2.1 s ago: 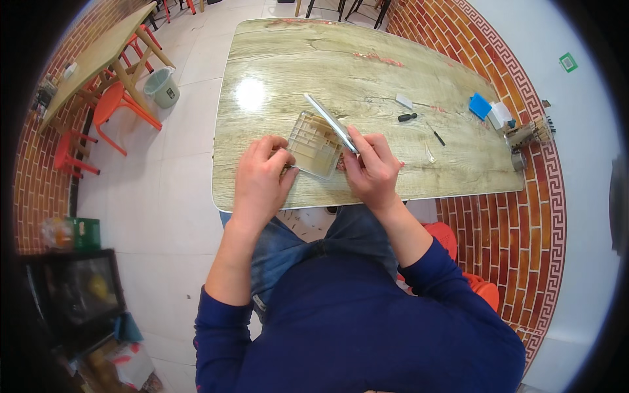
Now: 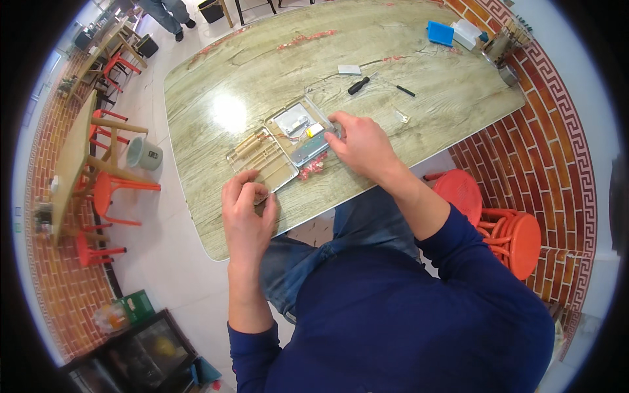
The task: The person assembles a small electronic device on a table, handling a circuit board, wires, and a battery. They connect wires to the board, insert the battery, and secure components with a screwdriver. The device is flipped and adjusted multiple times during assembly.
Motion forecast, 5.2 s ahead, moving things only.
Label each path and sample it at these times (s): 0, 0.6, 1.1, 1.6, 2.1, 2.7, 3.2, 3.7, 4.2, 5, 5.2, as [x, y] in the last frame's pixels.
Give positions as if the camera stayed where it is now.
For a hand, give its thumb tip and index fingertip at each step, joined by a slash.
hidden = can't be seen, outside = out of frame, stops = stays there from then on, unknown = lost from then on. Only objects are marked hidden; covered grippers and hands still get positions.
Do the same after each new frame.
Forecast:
left hand: [272, 198]/[262, 192] [291, 183]/[268, 111] [292, 185]/[273, 116] [289, 192]/[274, 122] [181, 145]/[187, 132] [230, 164]/[224, 146] [224, 167]/[223, 155] [275, 170]/[254, 121] [302, 167]/[294, 106] [302, 148]/[286, 104] [296, 141]/[285, 102]
right hand: [326, 136]/[331, 123] [343, 135]/[342, 120] [341, 144]/[338, 130] [348, 138]/[341, 125] [357, 129]/[352, 121] [358, 126]/[353, 116] [350, 129]/[344, 118] [355, 120]/[349, 108] [347, 119]/[343, 110] [330, 130]/[325, 119] [327, 124]/[322, 111]

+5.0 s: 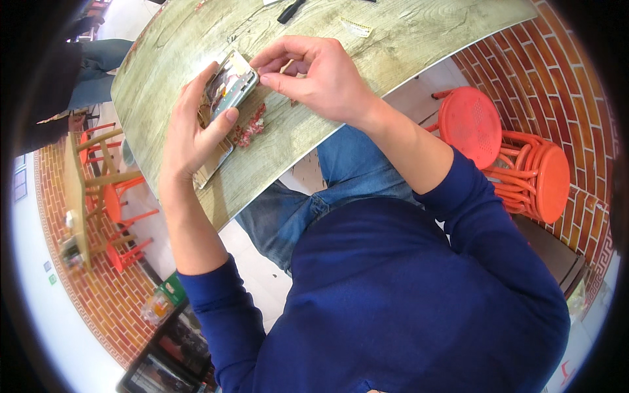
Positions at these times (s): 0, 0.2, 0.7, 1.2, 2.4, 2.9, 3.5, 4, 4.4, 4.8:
silver device half with circuit board and battery: [230, 86] [225, 85] [220, 83] [217, 83] [218, 81] [219, 80] [225, 81] [226, 76] [217, 82] [212, 79]
left hand: [237, 111]/[214, 65] [227, 105]/[212, 63] [209, 96]/[211, 64] [203, 92]/[211, 66] [209, 91]/[212, 66] [213, 91]/[215, 67] [227, 101]/[215, 70] [219, 95]/[218, 68] [205, 93]/[215, 65] [197, 85]/[208, 64]
right hand: [261, 79]/[252, 67] [252, 73]/[244, 61] [240, 65]/[234, 56] [235, 64]/[229, 55] [235, 63]/[228, 54] [237, 65]/[235, 56] [256, 71]/[248, 65] [249, 68]/[243, 60] [234, 69]/[231, 56] [228, 54]/[231, 50]

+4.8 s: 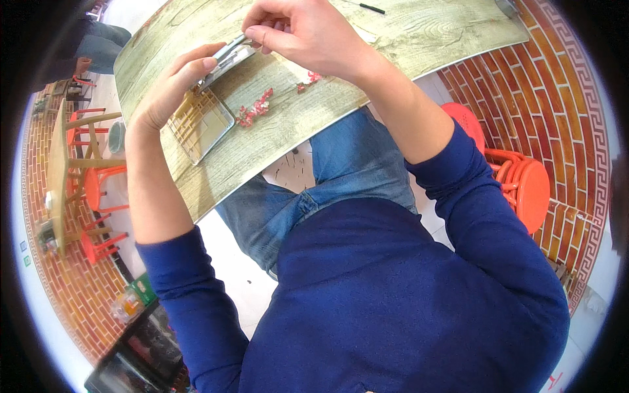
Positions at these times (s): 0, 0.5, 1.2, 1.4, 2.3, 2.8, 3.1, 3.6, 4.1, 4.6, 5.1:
left hand: [209, 62]/[220, 48] [204, 59]/[216, 47] [206, 58]/[218, 45] [205, 58]/[217, 46] [208, 61]/[220, 46] [216, 77]/[226, 51] [216, 78]/[225, 53] [223, 80]/[226, 55] [227, 80]/[229, 55] [229, 74]/[230, 54] [223, 73]/[229, 54]
right hand: [251, 33]/[253, 32] [246, 40]/[248, 28] [243, 40]/[251, 30] [242, 41]/[250, 31] [238, 48]/[253, 34] [252, 57]/[254, 49] [254, 54]/[255, 48] [258, 56]/[259, 52] [262, 59]/[262, 53] [255, 56]/[259, 48] [249, 54]/[253, 45]

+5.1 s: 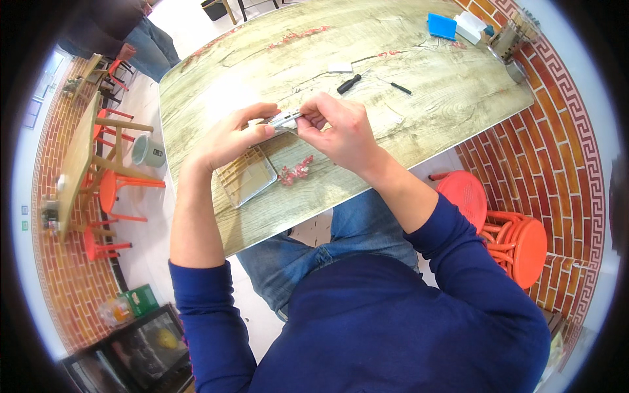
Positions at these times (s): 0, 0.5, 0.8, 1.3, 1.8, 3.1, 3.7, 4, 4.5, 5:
silver device half with circuit board and battery: [281, 122] [291, 132] [285, 143] stops
green and gold cigarette pack: hidden hidden hidden hidden hidden [263, 294] [266, 245] [262, 214] [211, 127] [181, 126]
cigarette: hidden hidden hidden hidden hidden hidden hidden hidden [208, 95] outside
left hand: [271, 131]/[275, 111] [291, 161]/[271, 108] [269, 188]/[236, 132] [207, 259]/[192, 258] [285, 295]/[287, 295] [260, 292]/[257, 287] [242, 235]/[271, 227] [258, 205]/[276, 216] [194, 109]/[224, 114] [161, 124]/[186, 114]
right hand: [298, 120]/[302, 114] [324, 140]/[324, 138] [332, 143]/[334, 142] [353, 133]/[351, 115] [286, 282]/[270, 275] [273, 270]/[267, 265] [275, 244]/[271, 239] [269, 215]/[266, 204] [213, 68]/[219, 66] outside

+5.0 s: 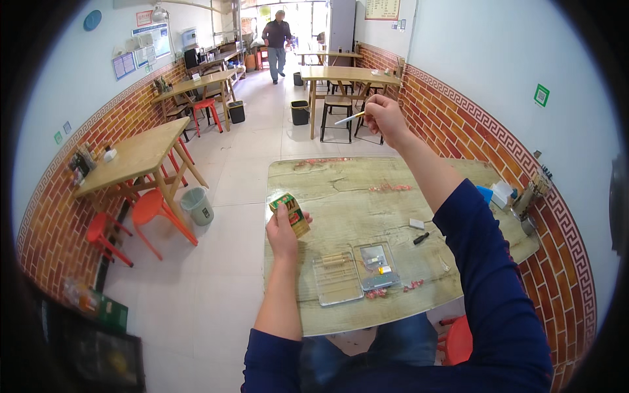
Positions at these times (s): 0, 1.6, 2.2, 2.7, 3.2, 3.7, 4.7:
green and gold cigarette pack: [290, 215] [312, 225] [286, 243] [277, 241] [285, 236] [295, 236] [471, 229]
cigarette: [350, 118] [328, 207] hidden hidden hidden hidden hidden
left hand: [277, 202]/[295, 208] [284, 210]/[303, 216] [253, 207]/[261, 201] [271, 232]/[253, 203] [251, 208]/[263, 204] [246, 208]/[262, 205] [298, 221]/[295, 214]
right hand: [363, 108]/[364, 110] [320, 208]/[324, 203] [290, 217]/[290, 212] [286, 215]/[283, 212] [288, 221]/[287, 212] [284, 226]/[281, 220] [465, 217]/[469, 209]

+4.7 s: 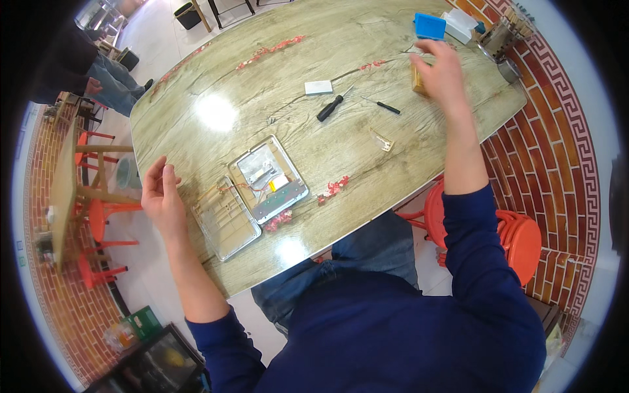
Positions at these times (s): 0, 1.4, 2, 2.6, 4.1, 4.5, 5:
tiny metal part: [272, 120] [274, 115] [247, 157] [243, 163] [253, 172] hidden hidden
left hand: [168, 165]/[164, 157] [202, 181]/[190, 161] [266, 180]/[253, 168] [251, 173]/[251, 171] [257, 181]/[252, 178] [232, 166]/[230, 168] [208, 153]/[205, 149]
right hand: [407, 57]/[412, 46] [280, 114]/[286, 111] [253, 151]/[255, 154] [253, 164]/[250, 162] [262, 170]/[263, 165] [268, 115]/[274, 120] [280, 86]/[281, 92]

